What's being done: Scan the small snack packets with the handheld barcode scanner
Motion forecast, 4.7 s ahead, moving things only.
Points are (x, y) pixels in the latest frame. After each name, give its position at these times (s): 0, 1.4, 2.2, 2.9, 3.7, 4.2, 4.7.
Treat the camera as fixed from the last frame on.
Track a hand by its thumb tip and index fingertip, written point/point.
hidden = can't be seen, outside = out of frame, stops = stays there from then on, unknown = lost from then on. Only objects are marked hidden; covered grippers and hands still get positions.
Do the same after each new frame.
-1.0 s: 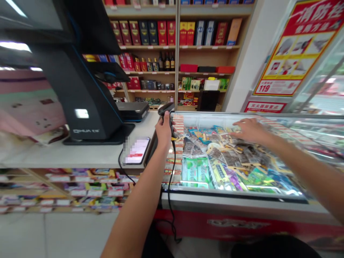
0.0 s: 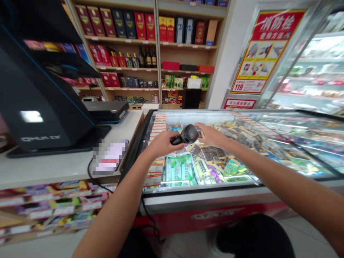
black handheld barcode scanner: (186, 135) (193, 142) (191, 127) (226, 116) (210, 139) (212, 137) (216, 131)
small brown snack packet: (199, 133) (208, 135) hidden hidden hidden hidden hidden
small brown snack packet: hidden hidden hidden hidden (173, 132) (180, 129) (172, 130)
left hand: (186, 146)/(180, 145) (191, 153)/(183, 151) (196, 140)/(182, 136) (200, 152)/(192, 148) (170, 133)/(168, 128) (176, 135)/(176, 129) (173, 136)/(171, 130)
right hand: (198, 139)/(193, 126) (206, 141)/(202, 127) (185, 135)/(181, 134) (223, 112)/(223, 116) (204, 140)/(208, 146) (206, 135)/(209, 144) (211, 126)/(210, 132)

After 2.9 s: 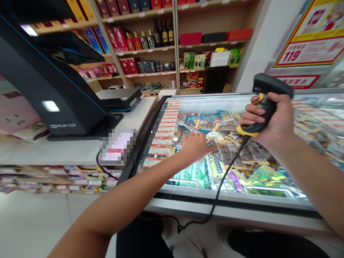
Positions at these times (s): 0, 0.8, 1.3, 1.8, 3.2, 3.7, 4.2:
black handheld barcode scanner: (266, 100) (231, 136) (235, 134) (243, 125) (239, 131) (239, 135) (240, 131)
small brown snack packet: hidden (179, 124) (187, 120) (179, 120) (168, 130) stops
small brown snack packet: hidden hidden hidden hidden (209, 130) (192, 136) (190, 136)
left hand: (216, 149)/(205, 143) (179, 124)/(177, 117) (185, 126)/(186, 118) (183, 127)/(181, 119) (200, 146)/(207, 132) (194, 142)/(198, 135) (190, 141)/(195, 133)
right hand: (261, 94)/(260, 100) (221, 138)/(227, 145) (225, 132)/(228, 142) (236, 118)/(233, 125) (228, 121)/(231, 134) (229, 141)/(243, 145) (229, 133)/(239, 139)

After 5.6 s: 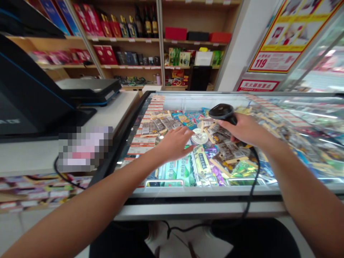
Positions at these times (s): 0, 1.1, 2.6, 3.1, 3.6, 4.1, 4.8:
black handheld barcode scanner: (225, 117) (211, 129) (225, 127) (227, 125) (228, 114) (231, 144) (258, 147)
left hand: (194, 146)/(193, 137) (169, 121)/(171, 121) (186, 142)/(185, 130) (185, 141)/(183, 129) (206, 167)/(213, 157) (184, 147)/(190, 136) (228, 177)/(236, 172)
right hand: (215, 123)/(222, 125) (213, 139)/(216, 137) (212, 127)/(224, 134) (215, 124)/(225, 131) (218, 110)/(222, 115) (217, 142)/(230, 149) (246, 143)/(252, 146)

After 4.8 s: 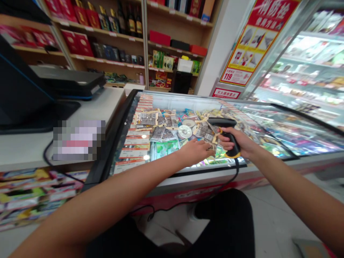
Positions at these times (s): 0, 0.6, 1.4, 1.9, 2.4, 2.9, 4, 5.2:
black handheld barcode scanner: (226, 133) (218, 141) (224, 133) (221, 137) (208, 127) (214, 131) (229, 142) (222, 138)
small brown snack packet: (207, 145) (176, 124) (165, 132) (165, 132) (165, 132) (165, 132) hidden hidden
small brown snack packet: hidden hidden hidden hidden hidden (187, 130) (189, 129) (179, 120)
left hand: (208, 157)/(213, 154) (171, 116)/(171, 121) (207, 163)/(210, 145) (209, 170)/(205, 148) (190, 145)/(187, 137) (198, 154)/(191, 138) (194, 148)/(192, 135) (183, 139)/(183, 131)
right hand: (219, 130)/(223, 133) (210, 150)/(225, 158) (216, 131)/(216, 135) (212, 135)/(219, 145) (201, 126)/(205, 132) (206, 126)/(207, 134) (226, 135)/(222, 141) (215, 142)/(217, 143)

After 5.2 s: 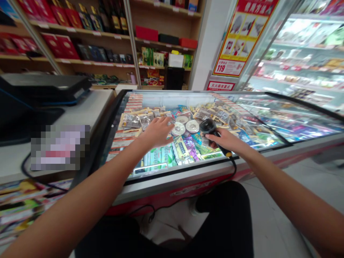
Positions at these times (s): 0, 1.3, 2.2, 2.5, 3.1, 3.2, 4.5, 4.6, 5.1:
black handheld barcode scanner: (212, 132) (223, 141) (220, 131) (215, 121) (199, 123) (199, 123) (216, 116) (212, 114) (201, 127)
small brown snack packet: hidden (190, 138) (192, 138) (172, 129) hidden hidden hidden hidden hidden
small brown snack packet: hidden hidden hidden hidden (186, 134) (186, 135) (190, 132) (183, 129) (172, 118)
left hand: (172, 137)/(172, 128) (204, 184)/(199, 146) (204, 186)/(201, 148) (195, 158)/(185, 137) (189, 153)/(192, 141) (196, 161)/(195, 140) (196, 161)/(193, 140) (193, 155)/(190, 135) (181, 141)/(178, 125)
right hand: (205, 136)/(208, 137) (214, 129)/(214, 143) (209, 120)/(212, 132) (205, 126)/(212, 128) (195, 116)/(191, 123) (195, 116)/(192, 122) (206, 115)/(209, 121) (202, 116)/(208, 121) (194, 120)/(195, 128)

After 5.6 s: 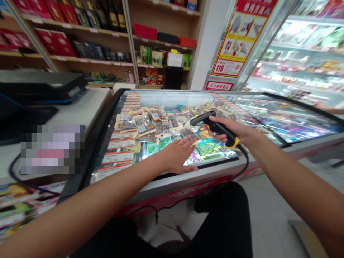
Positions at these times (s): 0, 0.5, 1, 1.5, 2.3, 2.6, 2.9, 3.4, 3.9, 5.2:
black handheld barcode scanner: (215, 126) (214, 124) (203, 124) (217, 137) (202, 119) (213, 125) (221, 125) (219, 117) (213, 127) (231, 126)
small brown snack packet: hidden hidden hidden hidden hidden (193, 131) (194, 130) (174, 121) stops
left hand: (197, 171)/(196, 146) (198, 168)/(193, 146) (190, 154)/(189, 135) (190, 155)/(188, 134) (184, 144)/(182, 128) (198, 162)/(196, 143) (198, 163)/(195, 143) (190, 147)/(181, 130) (202, 165)/(203, 146) (203, 168)/(202, 147)
right hand: (208, 118)/(206, 129) (206, 116)/(205, 127) (194, 122)/(199, 131) (210, 127)/(208, 140) (195, 121)/(198, 125) (209, 119)/(205, 130) (215, 116)/(214, 127) (208, 118)/(214, 122) (207, 130)/(210, 136) (222, 114)/(223, 128)

